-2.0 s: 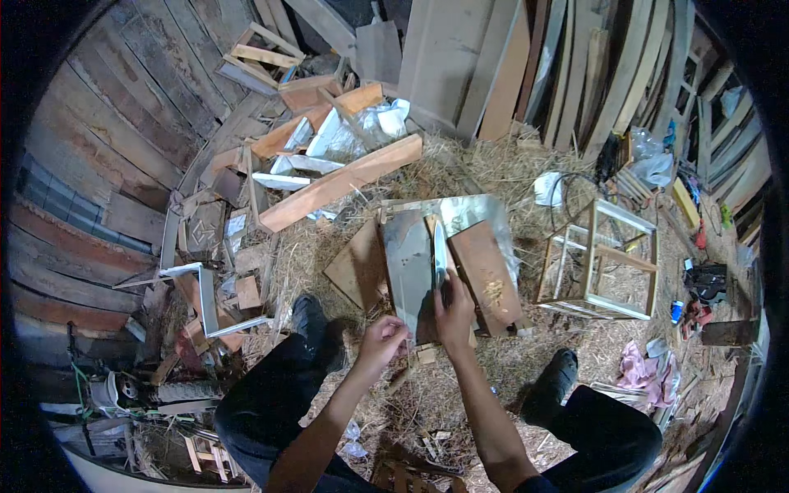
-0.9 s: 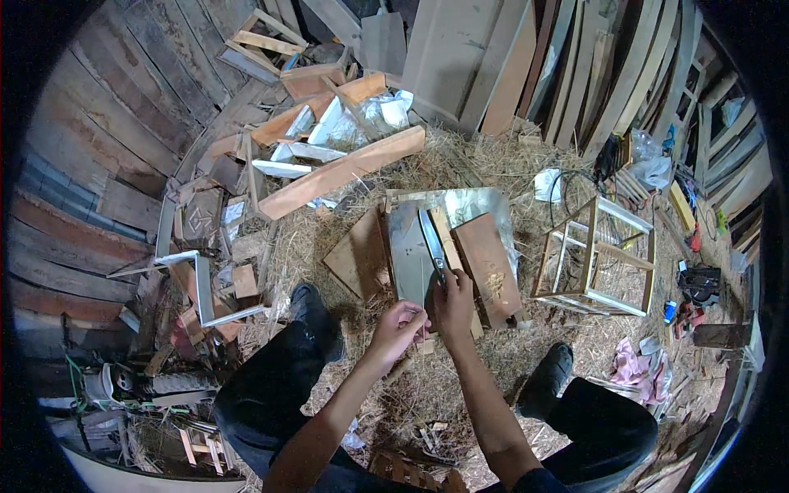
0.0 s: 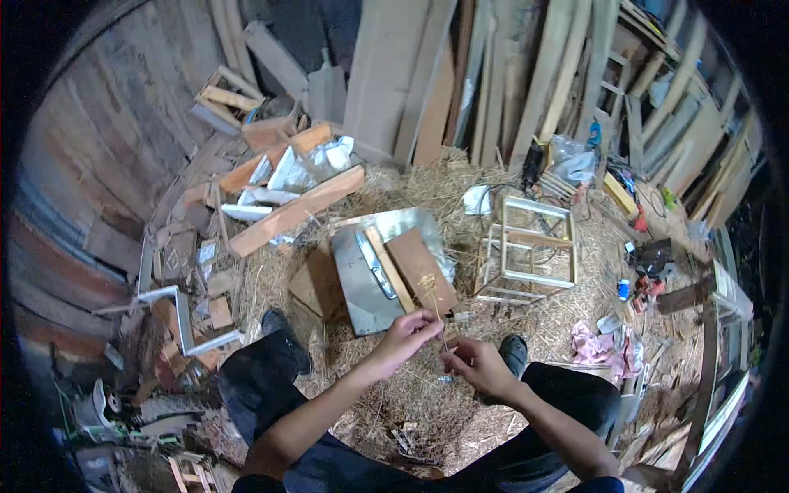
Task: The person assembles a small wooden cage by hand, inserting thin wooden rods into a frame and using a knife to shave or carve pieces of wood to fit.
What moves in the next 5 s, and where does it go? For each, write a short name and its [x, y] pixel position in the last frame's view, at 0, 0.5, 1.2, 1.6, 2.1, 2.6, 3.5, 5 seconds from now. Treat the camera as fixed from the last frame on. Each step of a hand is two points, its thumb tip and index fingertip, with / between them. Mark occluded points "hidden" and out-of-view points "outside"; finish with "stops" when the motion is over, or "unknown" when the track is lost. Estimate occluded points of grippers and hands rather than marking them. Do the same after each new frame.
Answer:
small wooden cage frame: [528, 250] [528, 250] [533, 251] [565, 272] [517, 355] [512, 384] [485, 380] [486, 382]
thin wooden rod: [440, 328] [552, 288] [558, 274] [600, 303] [570, 357] [579, 383] [505, 377] [495, 371]
left hand: [441, 327]/[441, 325] [487, 328]/[483, 318] [505, 288]/[512, 278] [523, 309]/[531, 296] [459, 406]/[472, 393] [461, 430]/[476, 421] [445, 423]/[457, 397] [472, 429]/[481, 371]
right hand: [446, 356]/[444, 348] [547, 297]/[543, 302] [543, 286]/[543, 285] [586, 314]/[585, 315] [561, 369]/[556, 365] [566, 384]/[563, 377] [496, 387]/[498, 387] [486, 384]/[497, 365]

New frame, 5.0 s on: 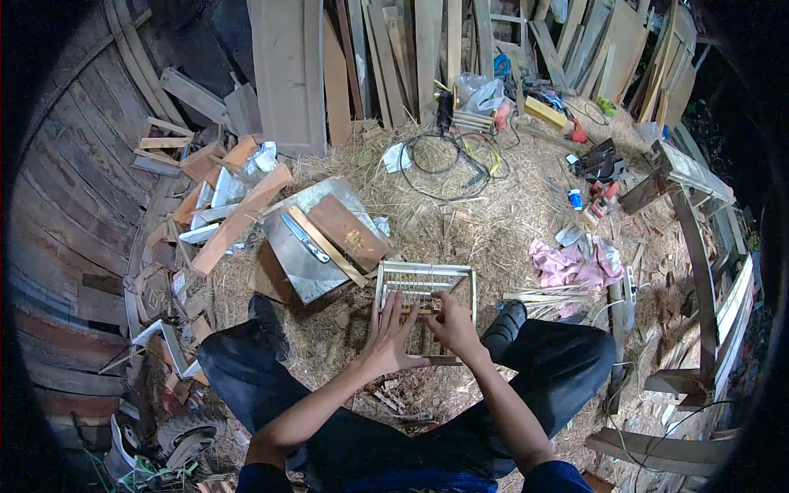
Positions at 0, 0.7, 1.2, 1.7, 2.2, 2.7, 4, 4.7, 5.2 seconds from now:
steel-bladed knife: [306, 239] [306, 239] [306, 239] [306, 239] [306, 239] [306, 239] [306, 239] [307, 244] [361, 275]
thin wooden rod: [433, 299] [410, 297] [404, 314] [404, 318] [403, 317] [396, 320] [304, 280] [294, 268] [357, 293]
left hand: [429, 364]/[415, 301] [408, 313]/[407, 290] [401, 318]/[403, 314] [401, 315]/[403, 310] [399, 314]/[403, 311] [393, 319]/[397, 316] [304, 286]/[308, 284] [294, 277]/[295, 272] [359, 285]/[368, 285]
right hand: [427, 314]/[434, 293] [415, 309]/[411, 302] [405, 328]/[403, 321] [405, 325]/[403, 319] [404, 324]/[405, 317] [396, 331]/[394, 322] [330, 284]/[332, 272] [315, 263]/[324, 254] [382, 291]/[402, 274]

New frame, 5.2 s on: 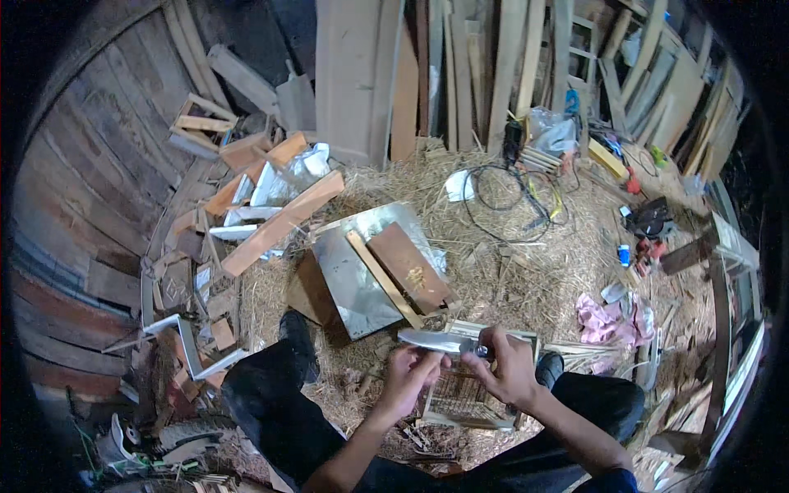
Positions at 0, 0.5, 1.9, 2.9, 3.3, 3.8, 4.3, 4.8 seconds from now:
steel-bladed knife: [446, 343] [496, 398] [501, 415] [506, 414] [502, 417] [531, 387] [503, 417] [528, 388]
thin wooden rod: [434, 356] [469, 411] [475, 420] [480, 423] [476, 424] [486, 403] [481, 424] [485, 400]
left hand: [439, 350]/[446, 348] [478, 401]/[479, 391] [479, 411]/[482, 394] [487, 414]/[489, 397] [484, 415]/[490, 400] [485, 415]/[491, 392] [489, 415]/[494, 401] [485, 413]/[488, 387]
right hand: [463, 359]/[484, 340] [499, 407]/[520, 385] [507, 416]/[522, 394] [521, 406]/[536, 385] [507, 421]/[525, 399] [525, 401]/[542, 385] [509, 417]/[525, 401] [528, 397]/[535, 384]

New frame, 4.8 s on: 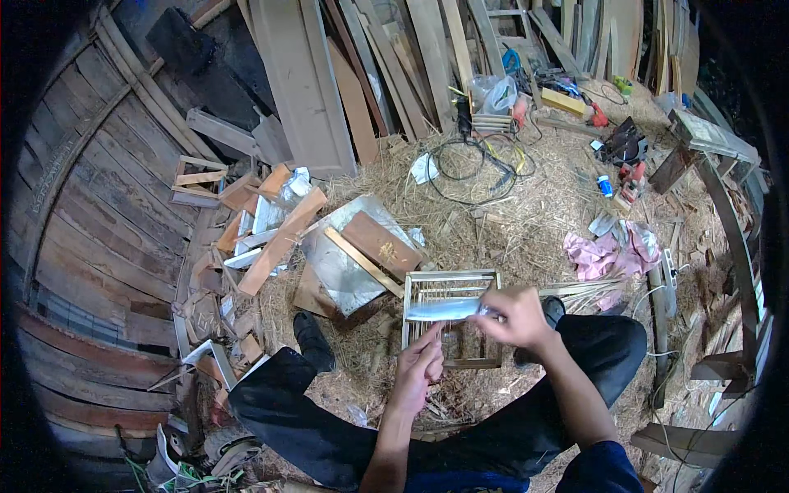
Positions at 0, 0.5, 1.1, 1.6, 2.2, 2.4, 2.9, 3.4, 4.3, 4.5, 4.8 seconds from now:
steel-bladed knife: [461, 308] [453, 323] [455, 317] [446, 335] [450, 331] [472, 291] [451, 330] [485, 279] [445, 348] stops
thin wooden rod: [438, 333] [438, 343] [434, 336] [435, 353] [437, 350] [433, 334] [436, 350] [441, 336] stops
left hand: [437, 344]/[441, 322] [444, 346]/[450, 328] [438, 343]/[441, 322] [438, 346]/[446, 335] [439, 344]/[446, 320] [431, 343]/[440, 321] [437, 343]/[444, 352] [440, 346]/[452, 324] stops
right hand: [471, 320]/[481, 309] [464, 335]/[478, 322] [465, 335]/[482, 320] [459, 347]/[477, 329] [466, 341]/[487, 323] [481, 312]/[504, 303] [468, 339]/[490, 324] [490, 302]/[510, 296] [456, 357]/[465, 330] stops

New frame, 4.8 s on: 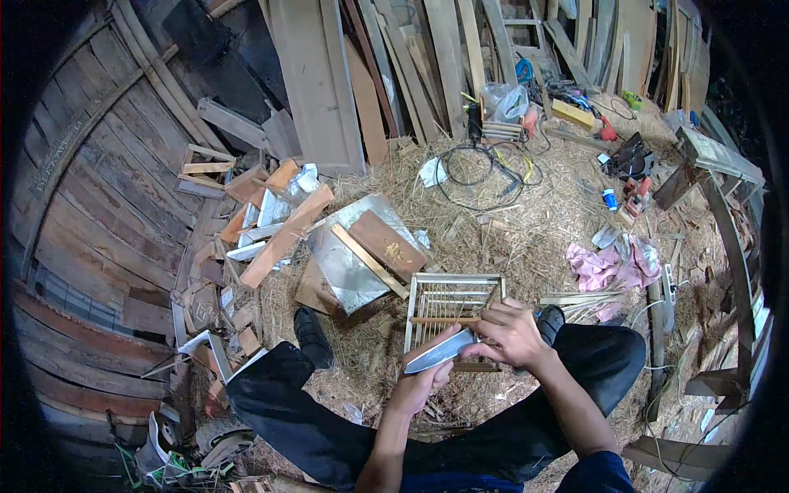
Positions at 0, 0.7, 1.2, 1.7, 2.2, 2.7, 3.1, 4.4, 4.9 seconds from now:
steel-bladed knife: [452, 345] [471, 321] [458, 344] [506, 285] [453, 347] [501, 283] [455, 342] stops
thin wooden rod: [452, 335] [441, 343] [455, 335] [454, 336] [452, 335] [463, 350] [451, 332] [441, 354] [442, 357]
right hand: [464, 357]/[474, 329] [477, 334]/[493, 313] [469, 357]/[484, 329] [506, 299]/[523, 291] [463, 359]/[476, 331] [499, 306]/[517, 297] [464, 350]/[483, 332] [469, 344]/[486, 325] [466, 350]/[485, 328]

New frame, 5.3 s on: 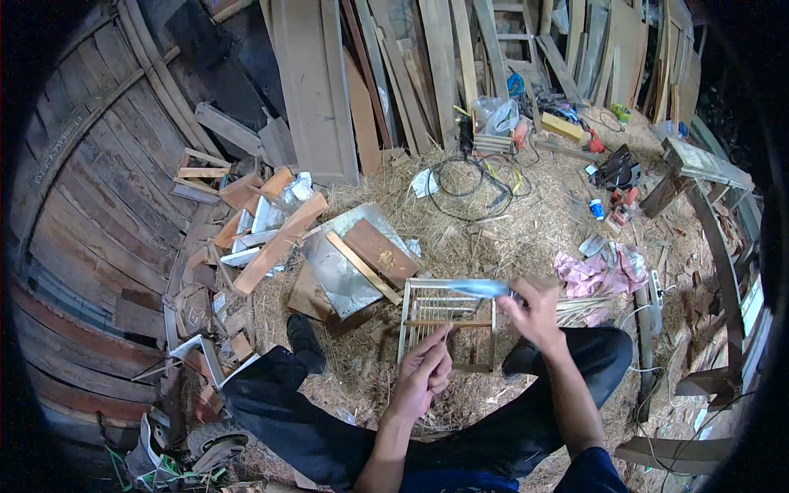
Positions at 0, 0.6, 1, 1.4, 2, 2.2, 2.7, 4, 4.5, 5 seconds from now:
steel-bladed knife: [492, 288] [387, 319] [404, 358] [444, 325] [380, 360] [384, 360] [395, 362] [385, 332] [388, 340] [397, 341]
thin wooden rod: [444, 336] [379, 341] [383, 374] [396, 355] [376, 372] [380, 373] [384, 377] [384, 349] [393, 352] [393, 355]
left hand: [440, 347]/[448, 322] [383, 335]/[390, 319] [395, 368]/[405, 338] [393, 365]/[406, 337] [387, 368]/[390, 330] [387, 366]/[392, 331] [393, 367]/[404, 333] [389, 346]/[400, 333] [399, 347]/[408, 323] [396, 351]/[407, 341]
right hand: [493, 302]/[511, 297] [394, 340]/[409, 313] [404, 377]/[431, 350] [442, 346]/[466, 326] [383, 381]/[405, 355] [388, 377]/[409, 350] [399, 381]/[422, 351] [405, 350]/[418, 328] [411, 353]/[419, 332] [416, 354]/[426, 331]

